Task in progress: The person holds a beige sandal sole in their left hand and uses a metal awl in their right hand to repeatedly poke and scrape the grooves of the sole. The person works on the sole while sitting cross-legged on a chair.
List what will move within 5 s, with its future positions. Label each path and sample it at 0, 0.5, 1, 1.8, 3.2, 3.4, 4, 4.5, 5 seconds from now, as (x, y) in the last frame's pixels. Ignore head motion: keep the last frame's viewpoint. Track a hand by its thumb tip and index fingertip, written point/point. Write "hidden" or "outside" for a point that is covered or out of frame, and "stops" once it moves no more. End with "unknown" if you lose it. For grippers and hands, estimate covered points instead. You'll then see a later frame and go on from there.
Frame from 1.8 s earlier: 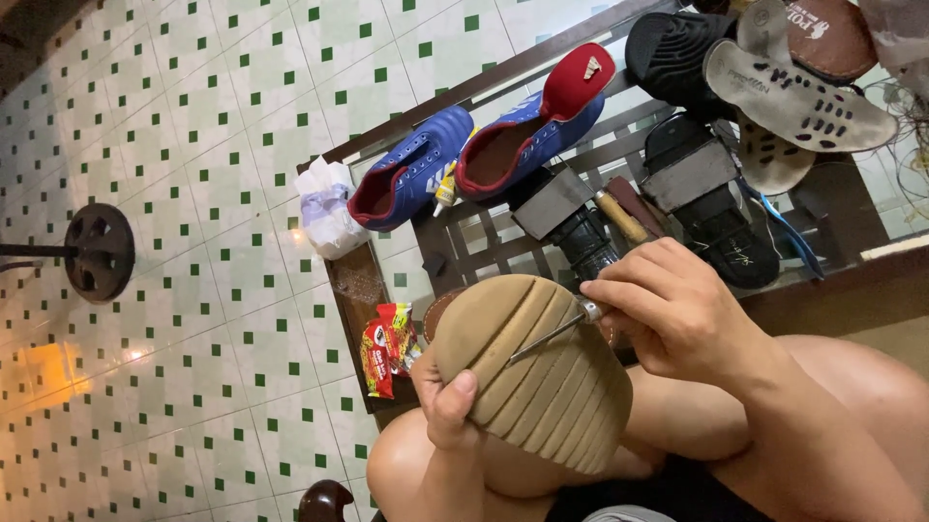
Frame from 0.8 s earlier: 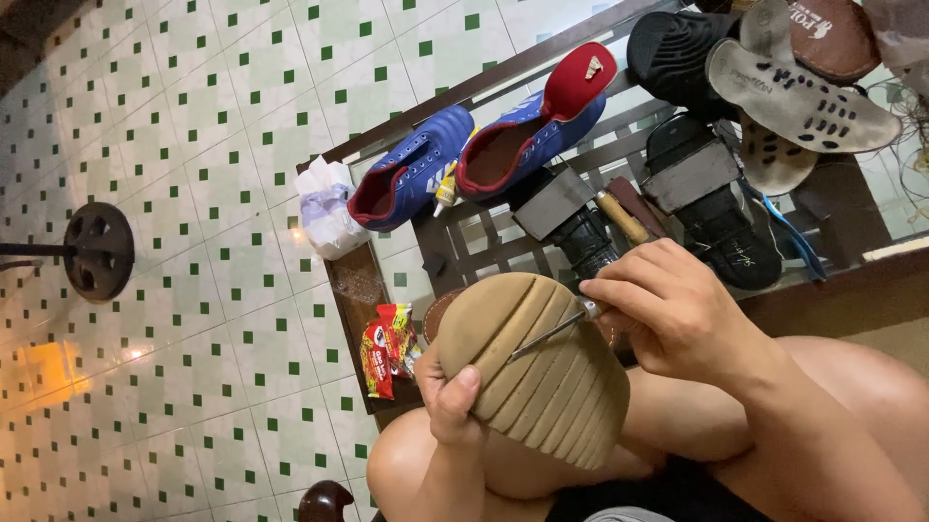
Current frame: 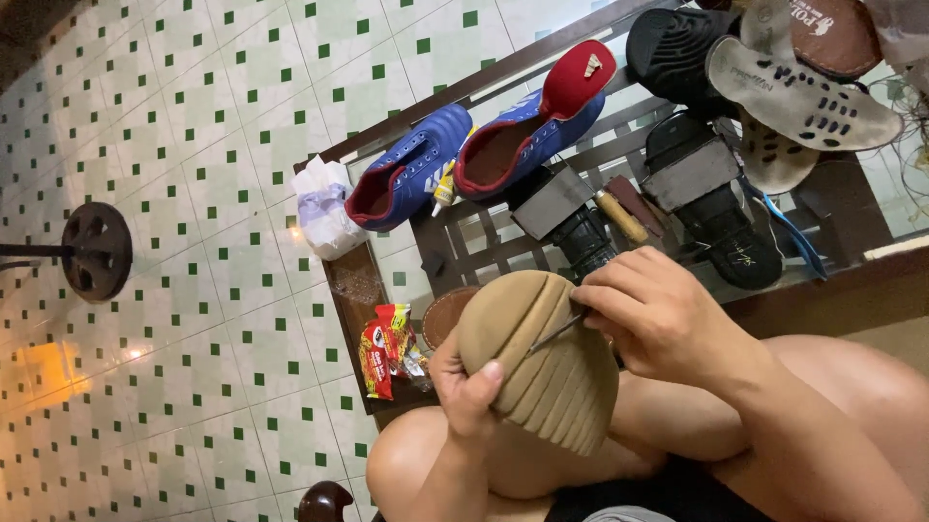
beige-soled sandal: (537, 362) (529, 369) (512, 355) (518, 349) (521, 345) (510, 336) (525, 351) (504, 332) (507, 338)
metal awl with pale wooden handle: (582, 315) (597, 301) (555, 361) (565, 327) (581, 327) (543, 391) (613, 242) (560, 360) (597, 299)
left hand: (492, 370)/(496, 324) (439, 373)/(447, 319) (437, 369)/(443, 320) (434, 368)/(439, 324) (450, 369)/(454, 317) (447, 363)/(457, 321) (431, 369)/(441, 321) (431, 355)/(438, 311) (426, 353)/(403, 317)
right hand: (591, 320)/(575, 296) (608, 301)/(597, 286) (580, 374)/(557, 345) (589, 334)/(570, 313) (594, 336)/(582, 320) (563, 384)/(548, 370) (646, 238)/(628, 234) (593, 379)/(566, 345) (636, 293)/(605, 303)

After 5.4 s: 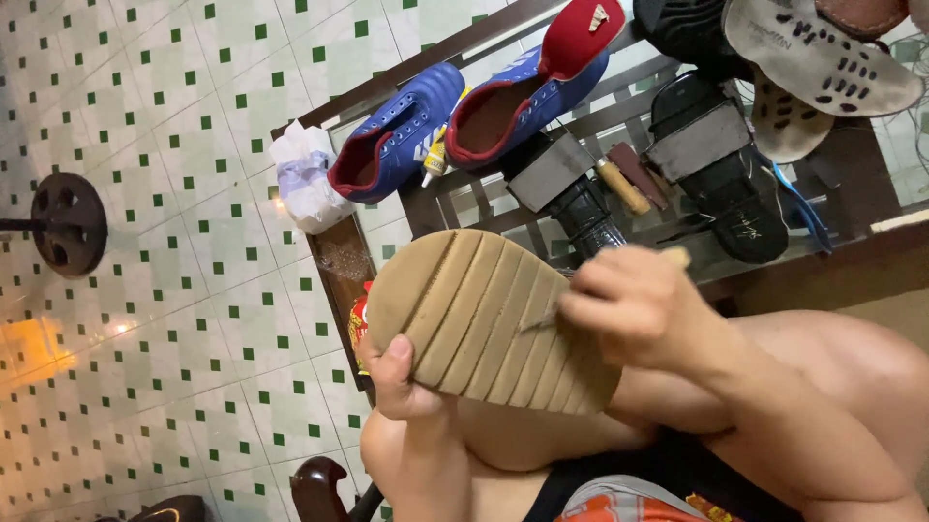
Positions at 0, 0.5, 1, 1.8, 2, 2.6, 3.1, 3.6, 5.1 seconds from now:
metal awl with pale wooden handle: (556, 318) (569, 339) (593, 235) (584, 274) (583, 273) (562, 340) (538, 414) (549, 372) (556, 375)
left hand: (405, 344)/(383, 311) (397, 351)/(406, 319) (398, 360)/(403, 316) (433, 370)/(439, 350) (449, 375)/(447, 334) (433, 363)/(434, 329) (426, 351)/(433, 332) (408, 345)/(416, 304) (416, 354)/(412, 315)
right hand: (594, 300)/(567, 308) (581, 344)/(572, 328) (632, 231)/(618, 236) (613, 287)/(604, 261) (606, 301)/(601, 260) (593, 369)/(584, 317) (566, 428)/(550, 390) (584, 381)/(557, 355) (620, 387)/(591, 338)

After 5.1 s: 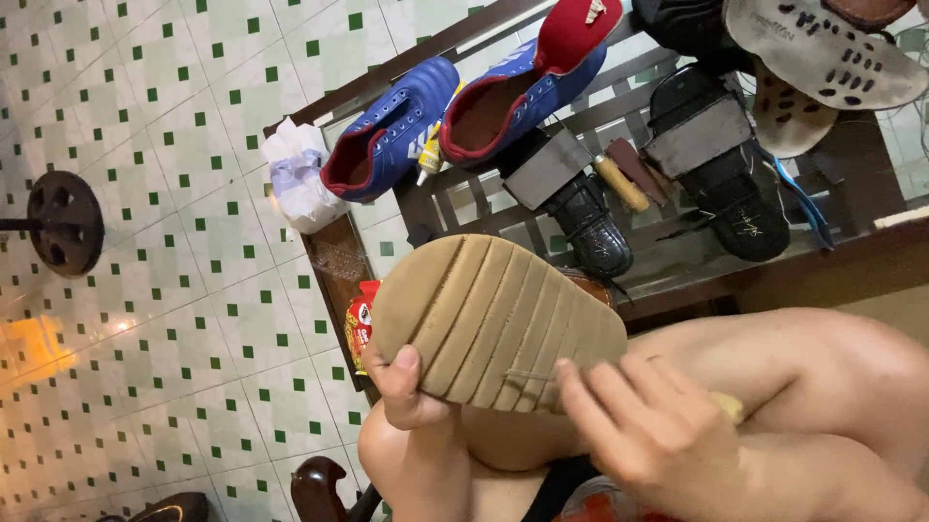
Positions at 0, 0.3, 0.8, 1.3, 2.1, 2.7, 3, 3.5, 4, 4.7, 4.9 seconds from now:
beige-soled sandal: (496, 323) (499, 328) (498, 331) (500, 331) (518, 336) (511, 332) (519, 331) (514, 343) stops
metal awl with pale wooden handle: (555, 381) (584, 296) (582, 314) (566, 350) (616, 261) (567, 329) (601, 267) (576, 337) (590, 290) stops
left hand: (411, 357)/(407, 317) (419, 361)/(430, 336) (429, 361)/(435, 325) (426, 356)/(437, 329) (431, 353)/(443, 312) (433, 352)/(446, 313) (435, 353)/(446, 309) (431, 359)/(440, 315) (429, 355)/(441, 322) (431, 354)/(441, 310) (428, 354)/(442, 308)
right hand: (620, 394)/(591, 344) (612, 319)/(596, 277) (618, 335)/(600, 280) (604, 379)/(581, 329) (669, 278)/(636, 248) (617, 345)/(577, 319) (650, 279)/(613, 261) (616, 346)/(582, 321) (640, 293)/(602, 281) (616, 293)/(595, 288) (611, 294)/(590, 285)

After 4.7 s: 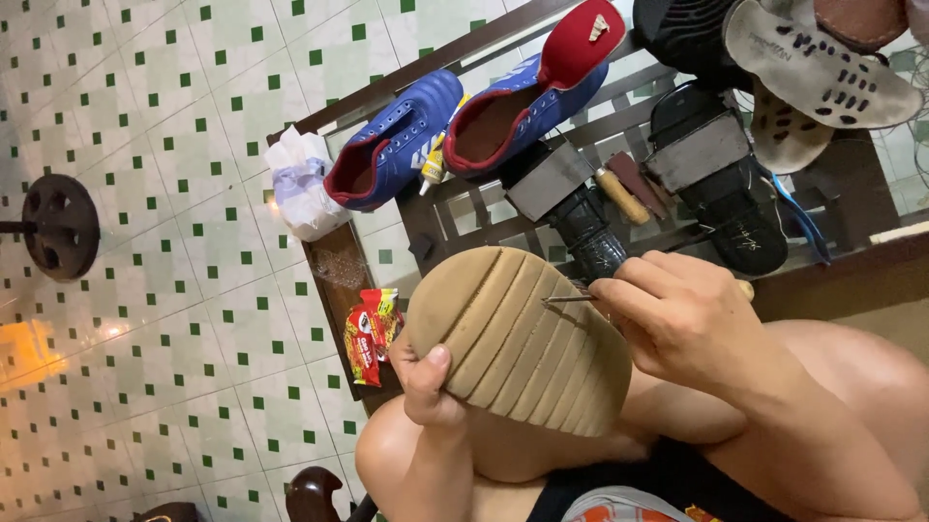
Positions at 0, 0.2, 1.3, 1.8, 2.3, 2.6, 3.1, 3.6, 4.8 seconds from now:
beige-soled sandal: (518, 342) (517, 343) (523, 342) (515, 331) (523, 335) (525, 339) (525, 343) (523, 349) (532, 364)
metal awl with pale wooden handle: (589, 297) (587, 298) (611, 285) (559, 365) (588, 290) (598, 302) (584, 286) (598, 271) (599, 280)
left hand: (437, 359)/(447, 316) (433, 358)/(447, 314) (440, 355)/(454, 320) (454, 351)/(466, 316) (452, 352)/(466, 316) (447, 352)/(465, 318) (449, 344)/(453, 336) (433, 353)/(449, 309) (444, 340)/(469, 293)
right hand: (618, 301)/(597, 295) (612, 302)/(592, 292) (644, 287)/(620, 278) (587, 366)/(566, 343) (615, 291)/(604, 285) (616, 297)/(602, 294) (622, 273)/(597, 286) (632, 264)/(613, 261) (639, 273)/(612, 273)

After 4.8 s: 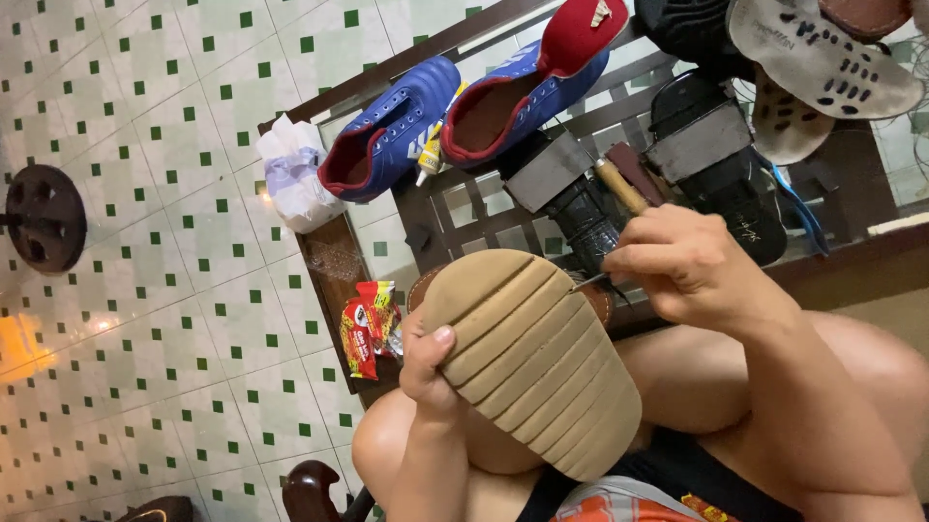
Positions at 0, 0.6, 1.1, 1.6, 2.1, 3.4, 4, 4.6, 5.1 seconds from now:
metal awl with pale wooden handle: (601, 277) (600, 278) (595, 272) (590, 282) (586, 292) (578, 299) (566, 346) (550, 356) (557, 329)
left hand: (441, 337)/(467, 288) (453, 329)/(476, 309) (452, 323)/(474, 295) (462, 324)/(482, 307) (436, 335)/(461, 295) (445, 339)/(458, 310) (447, 351)/(468, 310) (460, 354)/(479, 318) (458, 346)/(479, 315)
right hand: (641, 271)/(615, 270) (645, 275)/(618, 272) (633, 271)/(614, 270) (628, 281)/(603, 280) (629, 297)/(596, 298) (596, 282)/(596, 306) (589, 351)/(569, 332) (562, 352)/(556, 342) (586, 342)/(560, 315)

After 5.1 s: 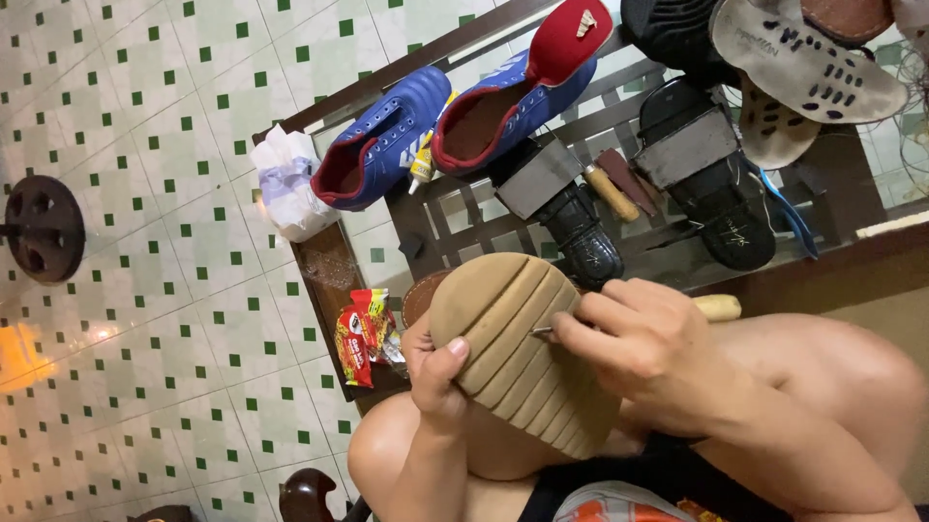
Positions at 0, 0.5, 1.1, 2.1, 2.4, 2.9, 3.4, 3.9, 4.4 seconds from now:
beige-soled sandal: (523, 352) (523, 353) (521, 358) (515, 349) (513, 352) (506, 343) (497, 328) (504, 328) (508, 325)
metal awl with pale wooden handle: (550, 331) (572, 292) (597, 293) (563, 331) (598, 266) (577, 289) (559, 312) (544, 353) (541, 389)
left hand: (453, 350)/(473, 319) (446, 350)/(465, 325) (442, 359)/(459, 337) (439, 353)/(454, 326) (428, 356)/(446, 304) (427, 353)/(441, 311) (447, 364)/(449, 316) (444, 362)/(451, 323) (437, 358)/(446, 318)
right hand: (578, 343)/(553, 317) (600, 292)/(587, 290) (615, 288)/(606, 285) (599, 342)/(577, 324) (633, 266)/(619, 266) (600, 305)/(587, 287) (584, 337)/(574, 293) (575, 383)/(555, 337) (575, 412)/(545, 378)

